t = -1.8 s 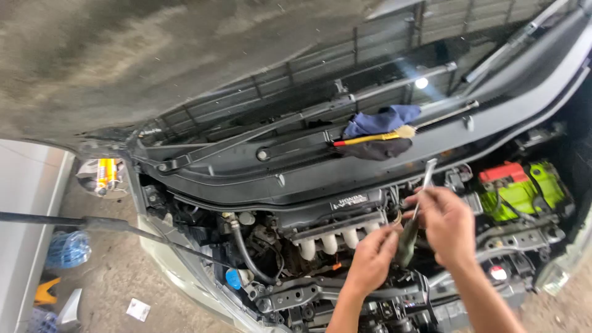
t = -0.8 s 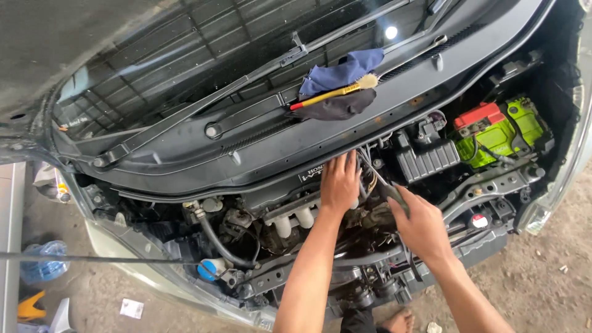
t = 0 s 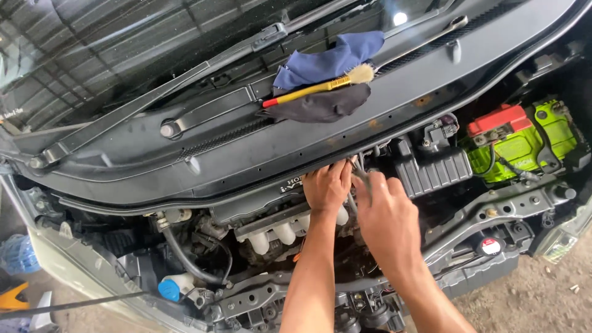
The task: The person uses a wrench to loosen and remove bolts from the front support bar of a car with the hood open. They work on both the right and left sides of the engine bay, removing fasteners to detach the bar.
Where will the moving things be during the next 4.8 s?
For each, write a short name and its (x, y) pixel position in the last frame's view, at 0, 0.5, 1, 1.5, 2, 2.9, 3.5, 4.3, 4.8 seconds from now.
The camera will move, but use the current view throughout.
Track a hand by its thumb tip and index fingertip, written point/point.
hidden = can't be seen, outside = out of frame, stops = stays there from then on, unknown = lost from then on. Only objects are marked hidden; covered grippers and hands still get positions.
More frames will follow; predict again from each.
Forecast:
green-handled screwdriver: (362, 179) (363, 182) (359, 187) (359, 180) (362, 180) (365, 183) (364, 181) (384, 181) (383, 173)
left hand: (346, 164)/(345, 163) (347, 161)/(346, 158) (351, 167)/(348, 157) (351, 163)/(345, 159) (349, 166)/(346, 156) (350, 166)/(348, 156) (351, 167)/(348, 156) (363, 168)/(363, 153) (363, 168)/(363, 153)
right hand: (354, 182)/(369, 179) (365, 190)/(372, 184) (355, 198)/(368, 191) (360, 195)/(369, 184) (353, 200)/(372, 186) (359, 208)/(375, 189) (368, 189)/(377, 183) (384, 191)/(396, 183) (391, 171)/(401, 177)

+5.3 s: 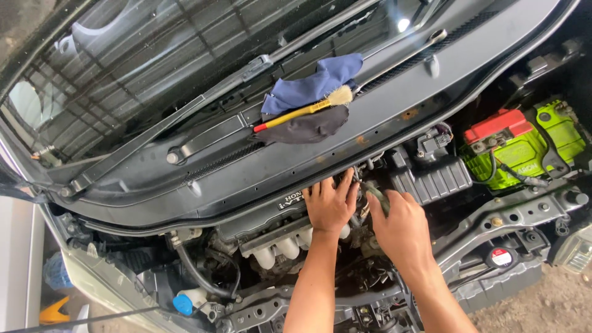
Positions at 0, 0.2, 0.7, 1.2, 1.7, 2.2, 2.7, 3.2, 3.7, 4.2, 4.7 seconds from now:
green-handled screwdriver: (370, 190) (365, 193) (366, 191) (366, 192) (367, 190) (366, 191) (391, 208) (381, 198) (375, 194) (380, 192) (380, 190)
left hand: (356, 185)/(350, 170) (356, 183)/(350, 169) (357, 184)/(350, 168) (355, 183)/(349, 169) (353, 183)/(350, 169) (354, 183)/(349, 169) (362, 181)/(352, 164) (366, 185)/(370, 166) (363, 185)/(368, 167) (368, 182)/(366, 166) (367, 177)/(365, 164)
right hand: (372, 198)/(384, 198) (363, 208)/(380, 197) (361, 202)/(382, 189) (362, 216)/(379, 193) (364, 197)/(381, 199) (359, 206)/(378, 187) (413, 227)/(406, 220) (378, 211)/(398, 215) (375, 209)/(384, 220) (382, 203)/(396, 207) (367, 207)/(393, 195)

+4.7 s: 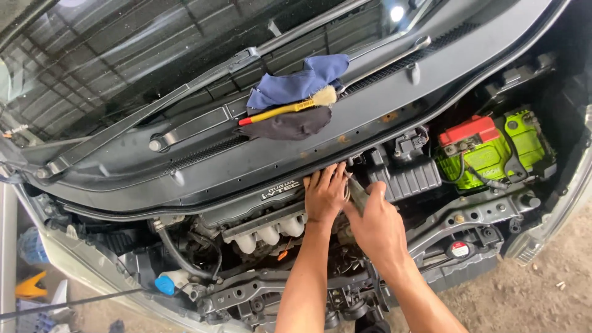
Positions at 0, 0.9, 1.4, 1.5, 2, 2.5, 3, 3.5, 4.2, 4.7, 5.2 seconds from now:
green-handled screwdriver: (355, 190) (376, 190) (372, 187) (372, 189) (372, 189) (372, 190) (400, 186) (396, 179) (396, 185) (391, 208) (378, 207)
left hand: (346, 175)/(344, 162) (359, 170)/(360, 161) (358, 166)/(355, 156) (359, 170)/(359, 157) (360, 170)/(358, 157) (360, 171)/(361, 155) (381, 172)/(381, 159) (380, 163)/(376, 153) (380, 170)/(378, 153) (364, 200)/(354, 189) (361, 198)/(354, 186)
right hand: (342, 205)/(367, 194) (369, 211)/(390, 191) (366, 196)/(386, 191) (368, 216)/(387, 197) (366, 214)/(385, 201) (365, 209)/(385, 196) (401, 200)/(413, 188) (396, 193)/(413, 182) (394, 200)/(404, 188) (400, 226)/(401, 205) (385, 222)/(387, 203)

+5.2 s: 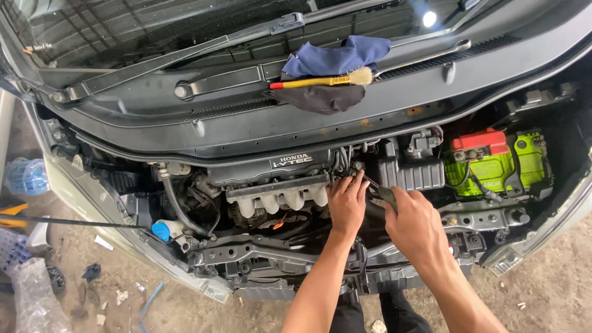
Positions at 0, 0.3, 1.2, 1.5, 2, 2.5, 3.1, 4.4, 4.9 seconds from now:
green-handled screwdriver: (383, 191) (384, 192) (363, 148) (356, 152) (355, 149) (353, 152) (349, 146) (361, 155) (456, 197)
left hand: (367, 181)/(363, 170) (369, 181)/(365, 169) (359, 162)/(359, 164) (354, 165)/(353, 167) (358, 166)/(358, 168) (354, 167)/(351, 167) (356, 168)/(353, 170) (355, 169)/(357, 168) (410, 169)/(407, 157)
right hand: (387, 206)/(392, 190) (386, 206)/(391, 190) (362, 149)/(379, 144) (360, 155)/(368, 146) (354, 146)/(373, 138) (359, 157)/(366, 138) (362, 147)/(371, 143) (365, 169)/(374, 154) (463, 211)/(467, 193)

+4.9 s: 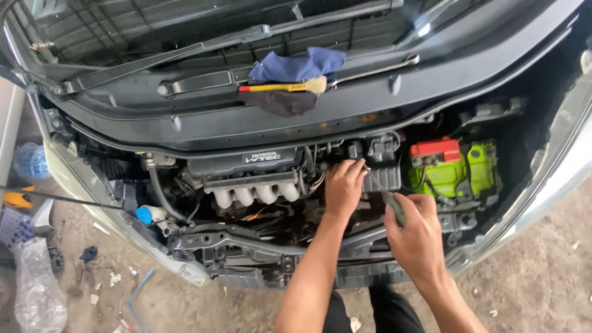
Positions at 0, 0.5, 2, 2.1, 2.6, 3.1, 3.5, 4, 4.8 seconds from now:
green-handled screwdriver: (387, 196) (400, 168) (388, 150) (388, 150) (393, 156) (407, 156) (403, 150) (399, 143) (414, 157)
left hand: (365, 171)/(363, 160) (376, 158)/(373, 150) (374, 154)/(374, 146) (375, 153)/(375, 147) (375, 155)/(375, 145) (385, 147)/(385, 140) (385, 146)/(385, 140) (384, 144)/(384, 140) (394, 149)/(390, 136)
right hand: (389, 209)/(396, 194) (399, 178)/(406, 163) (383, 163)/(392, 158) (385, 161)/(392, 157) (383, 161)/(400, 158) (405, 167)/(413, 157) (397, 160)/(409, 148) (395, 151)/(405, 148) (417, 175)/(418, 163)

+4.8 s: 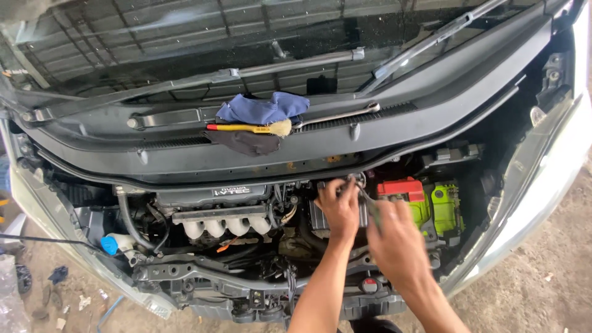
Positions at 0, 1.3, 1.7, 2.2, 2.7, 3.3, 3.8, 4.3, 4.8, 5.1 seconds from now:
green-handled screwdriver: (369, 203) (393, 172) (401, 174) (395, 173) (396, 164) (392, 166) (387, 172) (404, 195) (444, 183) (445, 181)
left hand: (358, 188)/(353, 175) (378, 169)/(376, 167) (380, 162)/(378, 164) (377, 164)/(375, 166) (373, 163)/(375, 165) (370, 165)/(373, 168) (372, 165)/(372, 169) (379, 168)/(378, 173) (411, 166)/(405, 160) (409, 167)/(405, 159)
right hand: (371, 222)/(373, 208) (385, 178)/(399, 172) (395, 177)/(408, 173) (394, 181)/(404, 174) (384, 169)/(404, 158) (386, 166)/(401, 161) (379, 173)/(394, 168) (401, 207)/(408, 190) (447, 196)/(448, 178) (449, 194)/(451, 177)

